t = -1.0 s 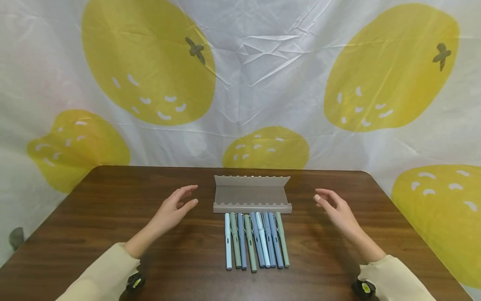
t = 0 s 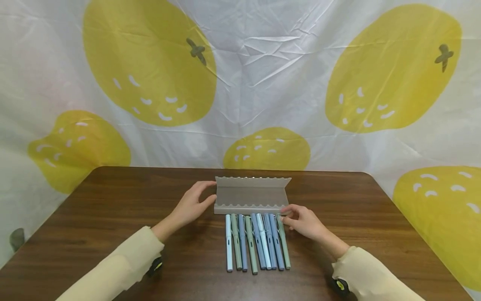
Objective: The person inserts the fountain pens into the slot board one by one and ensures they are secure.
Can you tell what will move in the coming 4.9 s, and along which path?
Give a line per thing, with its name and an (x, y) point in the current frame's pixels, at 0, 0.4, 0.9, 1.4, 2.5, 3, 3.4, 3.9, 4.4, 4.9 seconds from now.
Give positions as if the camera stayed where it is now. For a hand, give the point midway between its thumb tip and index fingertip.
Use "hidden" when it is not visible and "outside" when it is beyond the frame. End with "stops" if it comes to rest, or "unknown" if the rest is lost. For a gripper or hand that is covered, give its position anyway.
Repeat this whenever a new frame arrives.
sage green fountain pen: (283, 242) (284, 242) (293, 242) (294, 242) (294, 217) (291, 199) (291, 186) (289, 183) stops
left hand: (221, 187) (223, 181) (222, 174) stops
right hand: (281, 212) (278, 215) (283, 216) (281, 217) (289, 193) (291, 177) (291, 166) (290, 164) (287, 168) (286, 169)

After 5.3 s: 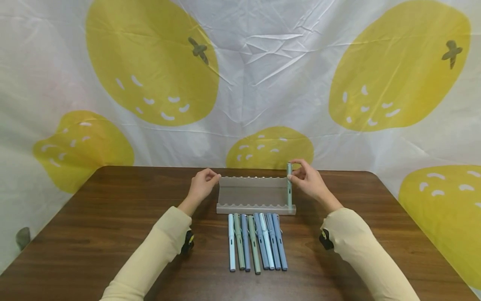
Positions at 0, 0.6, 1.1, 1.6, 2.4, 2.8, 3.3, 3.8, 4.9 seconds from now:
slate blue fountain pen: (280, 242) (280, 242) (280, 242) (280, 242) (288, 245) (293, 245) (294, 246) (292, 240) (286, 215)
right hand: (289, 168) (289, 168) (294, 170) (279, 202) (280, 218) (280, 220) (278, 222) (278, 213) (280, 188)

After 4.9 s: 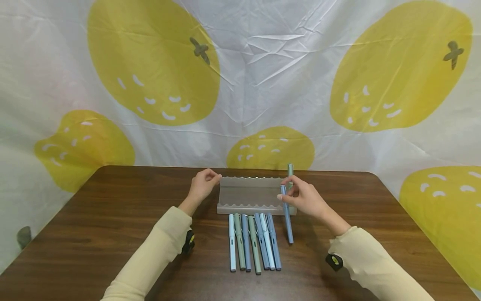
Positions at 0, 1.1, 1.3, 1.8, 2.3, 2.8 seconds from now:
slate blue fountain pen: (287, 215) (286, 183) (286, 181) (286, 183) stops
right hand: (280, 188) (284, 162) (284, 161) (285, 163) (282, 168) (283, 169)

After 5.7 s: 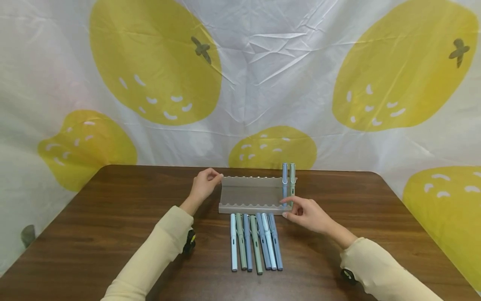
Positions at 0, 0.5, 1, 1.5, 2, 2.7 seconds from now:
slate blue fountain pen: (276, 242) (276, 242) (281, 243) (289, 243) (289, 239) (284, 220)
right hand: (282, 205) (274, 215) (272, 218) (273, 220) (275, 213) (278, 195)

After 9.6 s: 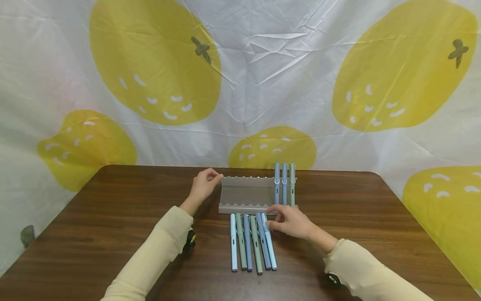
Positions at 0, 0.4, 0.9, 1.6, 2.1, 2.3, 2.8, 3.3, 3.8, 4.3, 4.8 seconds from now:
pale blue fountain pen: (269, 242) (270, 242) (271, 247) (277, 248) (277, 237) (276, 230) (278, 216) (278, 200) (275, 186) (273, 180) (271, 186)
right hand: (267, 214) (266, 216) (266, 220) (266, 221) (268, 209) (270, 203) (274, 190) (276, 178) (276, 166) (275, 161) (271, 169)

